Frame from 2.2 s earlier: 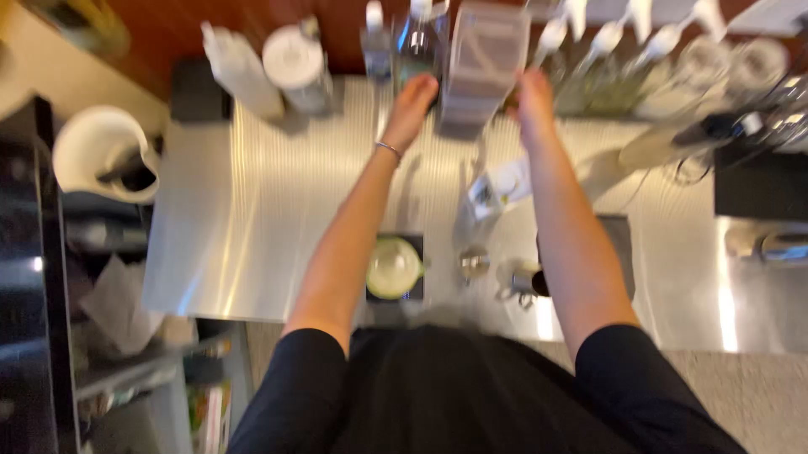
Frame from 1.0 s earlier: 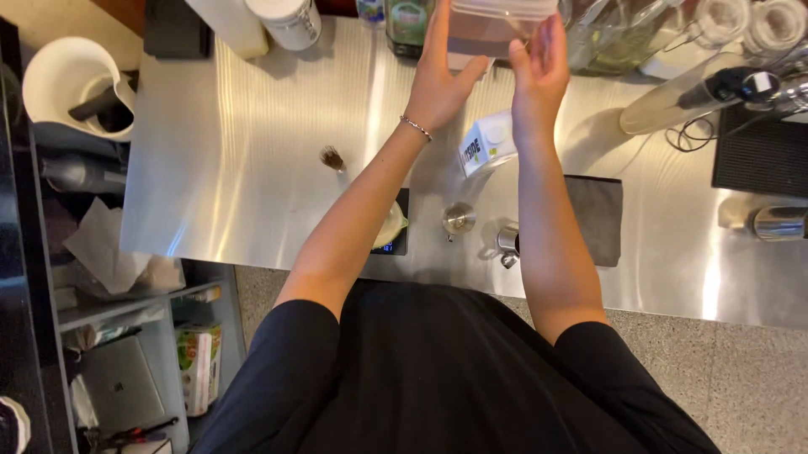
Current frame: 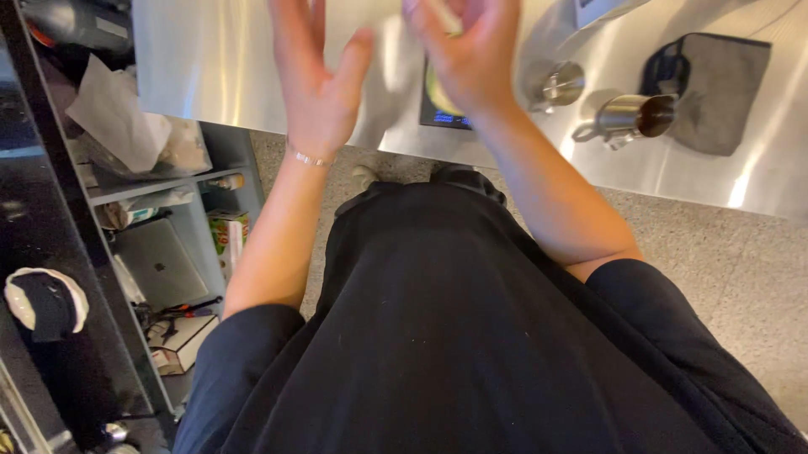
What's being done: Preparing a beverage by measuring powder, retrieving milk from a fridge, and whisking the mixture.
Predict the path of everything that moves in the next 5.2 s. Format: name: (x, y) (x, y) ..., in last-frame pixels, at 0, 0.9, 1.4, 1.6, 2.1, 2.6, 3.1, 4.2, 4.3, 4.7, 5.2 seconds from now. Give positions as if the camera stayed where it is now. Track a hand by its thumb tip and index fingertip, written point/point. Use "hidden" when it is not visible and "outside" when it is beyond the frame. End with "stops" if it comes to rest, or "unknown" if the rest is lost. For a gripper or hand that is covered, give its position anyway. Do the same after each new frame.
clear plastic powder container with hinged lid: hidden (334, 75) (338, 88) (335, 88) (332, 96) (320, 95) (329, 109) (375, 103) (379, 102) (383, 100) (398, 107)
white plastic spoon: hidden (270, 70) (270, 70) (292, 84) (299, 93) (253, 76) (200, 75) (303, 80) (319, 82) (360, 70) (452, 70)
left hand: (364, 40)/outside (333, 148)/(293, 104) (334, 124)/(309, 78) (326, 93)/(310, 66) (318, 85)/(307, 58) (281, 91)/(288, 54) (289, 84)/(301, 70) (368, 69)/(351, 50) (373, 70)/(354, 50) (381, 67)/(362, 44) (380, 68)/(373, 48)
right hand: (412, 7)/outside (376, 124)/(391, 80) (402, 101)/(400, 79) (364, 107)/(367, 101) (372, 106)/(371, 109) (350, 102)/(359, 97) (341, 112)/(340, 102) (405, 120)/(398, 124) (410, 117)/(404, 122) (442, 103)/(433, 108) (479, 105)/(469, 107)

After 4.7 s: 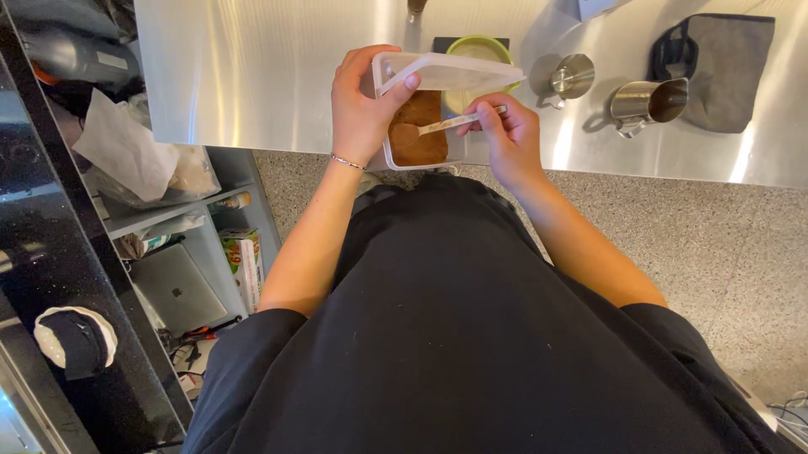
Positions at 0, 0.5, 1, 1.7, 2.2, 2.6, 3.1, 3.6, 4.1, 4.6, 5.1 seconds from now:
clear plastic powder container with hinged lid: (420, 111) (435, 117) (493, 110) (486, 103) (449, 97) (447, 95) (443, 106) (416, 100) (391, 108) (380, 100) (404, 104)
white plastic spoon: (444, 124) (543, 115) (740, 173) (680, 113) (545, 74) (536, 77) (530, 77) (478, 78) (332, 112) (331, 138) (378, 122)
left hand: (418, 79)/(395, 55) (417, 80)/(406, 57) (485, 70)/(482, 39) (472, 71)/(467, 31) (426, 73)/(421, 30) (419, 69)/(414, 29) (414, 75)/(409, 35) (384, 73)/(374, 40) (347, 104)/(349, 51) (341, 94)/(336, 44) (381, 90)/(365, 47)
right hand: (480, 108)/(469, 112) (519, 106)/(507, 108) (568, 143)/(551, 139) (571, 121)/(554, 121) (539, 91)/(523, 96) (538, 89)/(522, 94) (530, 96)/(517, 99) (529, 78)/(514, 83) (448, 134)/(445, 128) (439, 130)/(434, 128) (460, 110)/(451, 116)

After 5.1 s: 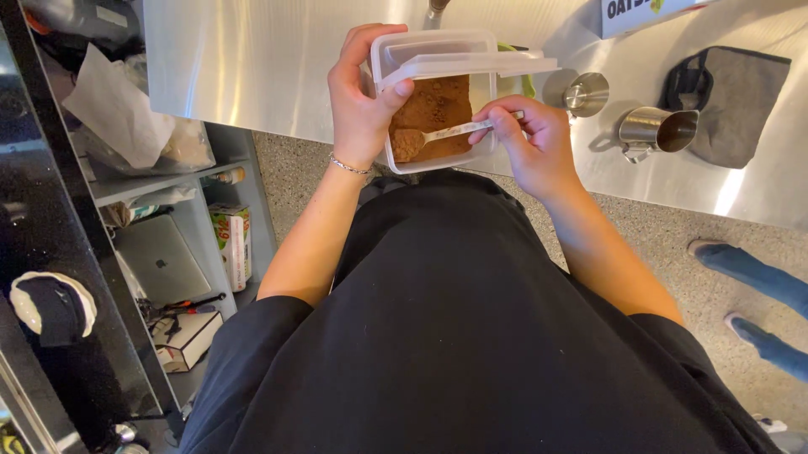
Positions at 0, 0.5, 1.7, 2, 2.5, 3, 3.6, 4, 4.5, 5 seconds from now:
clear plastic powder container with hinged lid: (436, 101) (442, 95) (436, 85) (436, 83) (433, 78) (432, 80) (419, 80) (425, 83) (366, 80) (264, 103)
white plastic spoon: (452, 131) (490, 108) (506, 93) (508, 91) (509, 88) (509, 88) (514, 87) (465, 93) (370, 94) (370, 94)
left hand: (416, 84)/(401, 35) (415, 64)/(411, 29) (406, 44)/(403, 20) (404, 42)/(403, 19) (402, 38)/(401, 16) (399, 40)/(399, 17) (383, 39)/(384, 20) (386, 41)/(391, 21) (287, 62)/(324, 36) (206, 129)/(200, 49)
right hand: (492, 114)/(480, 118) (544, 92)/(526, 98) (567, 79)/(546, 84) (566, 78)/(546, 82) (570, 73)/(549, 78) (568, 75)/(548, 79) (576, 75)/(554, 81) (509, 97)/(499, 94) (429, 127)/(428, 84) (336, 97)/(319, 71)

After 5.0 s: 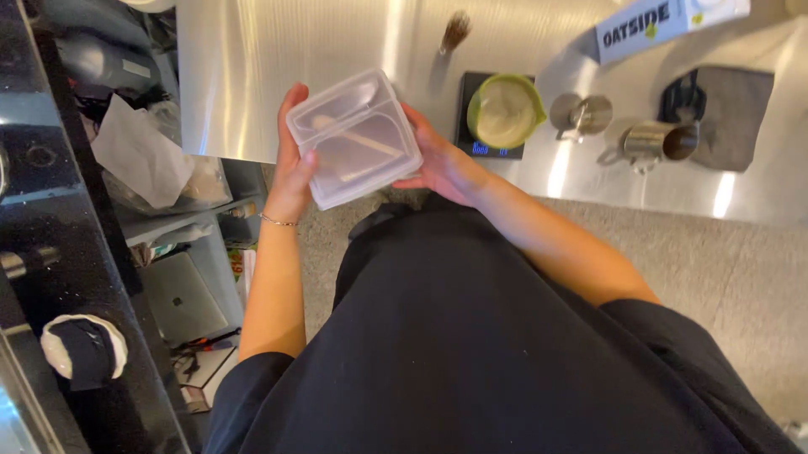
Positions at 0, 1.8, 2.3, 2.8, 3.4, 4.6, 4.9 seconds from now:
clear plastic powder container with hinged lid: (355, 137) outside hidden hidden outside outside outside
green spouted bowl: (505, 111) outside outside outside outside outside outside
left hand: (312, 161)/(297, 92) outside outside outside outside outside outside
right hand: (429, 130)/(396, 108) outside unknown

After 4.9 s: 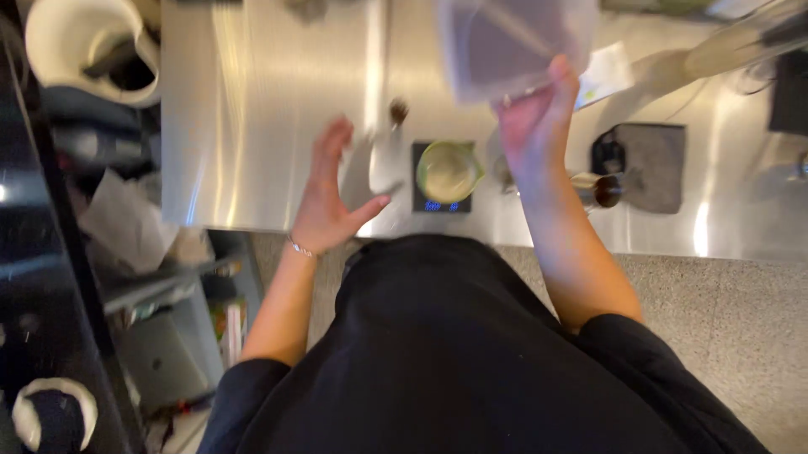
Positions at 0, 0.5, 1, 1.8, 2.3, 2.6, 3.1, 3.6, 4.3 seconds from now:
clear plastic powder container with hinged lid: (515, 44) (328, 193) (322, 193) (323, 194) (334, 205) (346, 206) (363, 205) (388, 203) (365, 194)
white plastic spoon: (515, 28) (515, 28) (515, 28) (394, 140) (336, 194) (361, 192) (378, 234) (413, 213) (455, 181)
left hand: (389, 200)/(345, 123) (352, 247)/(300, 183) (339, 238)/(300, 178) (318, 198)/(296, 178) (302, 190)/(305, 182) (321, 186)/(322, 180) (351, 176)/(345, 176) (382, 173)/(374, 169) (346, 161)/(341, 163)
right hand: (564, 65)/(537, 41) (367, 197)/(370, 182) (358, 199)/(372, 169) (337, 187)/(339, 187) (345, 197)/(344, 190) (384, 191)/(377, 187) (399, 224)/(393, 228) (446, 198)/(436, 202) (497, 171)/(484, 173)

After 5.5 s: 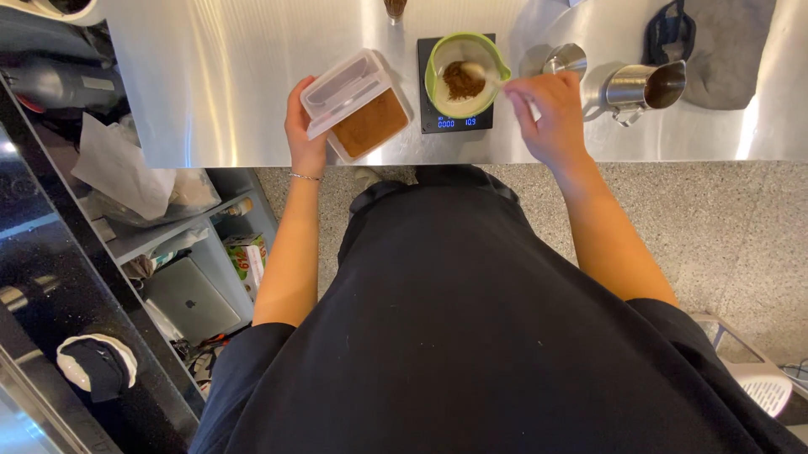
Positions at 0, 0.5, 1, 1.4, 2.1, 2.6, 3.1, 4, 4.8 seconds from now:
clear plastic powder container with hinged lid: (357, 106) (366, 106) (373, 104) (392, 93) (389, 56) (395, 89) (395, 89) hidden hidden
white plastic spoon: (490, 78) (497, 82) hidden hidden (389, 68) (389, 68) hidden hidden hidden
Oatside oat milk carton: hidden hidden hidden hidden hidden hidden hidden (406, 196) (363, 187)
left hand: (337, 108)/(314, 79) (340, 110)/(333, 86) (360, 126)/(346, 95) (415, 131)/(410, 87) (418, 90)/(387, 34) (478, 130)/(471, 143) (418, 182)/(410, 157) (356, 217)/(348, 203) unknown
right hand: (512, 93)/(508, 89) (543, 80)/(531, 79) (398, 131)/(376, 114) (474, 153)/(467, 148) (530, 155)/(545, 118) unknown

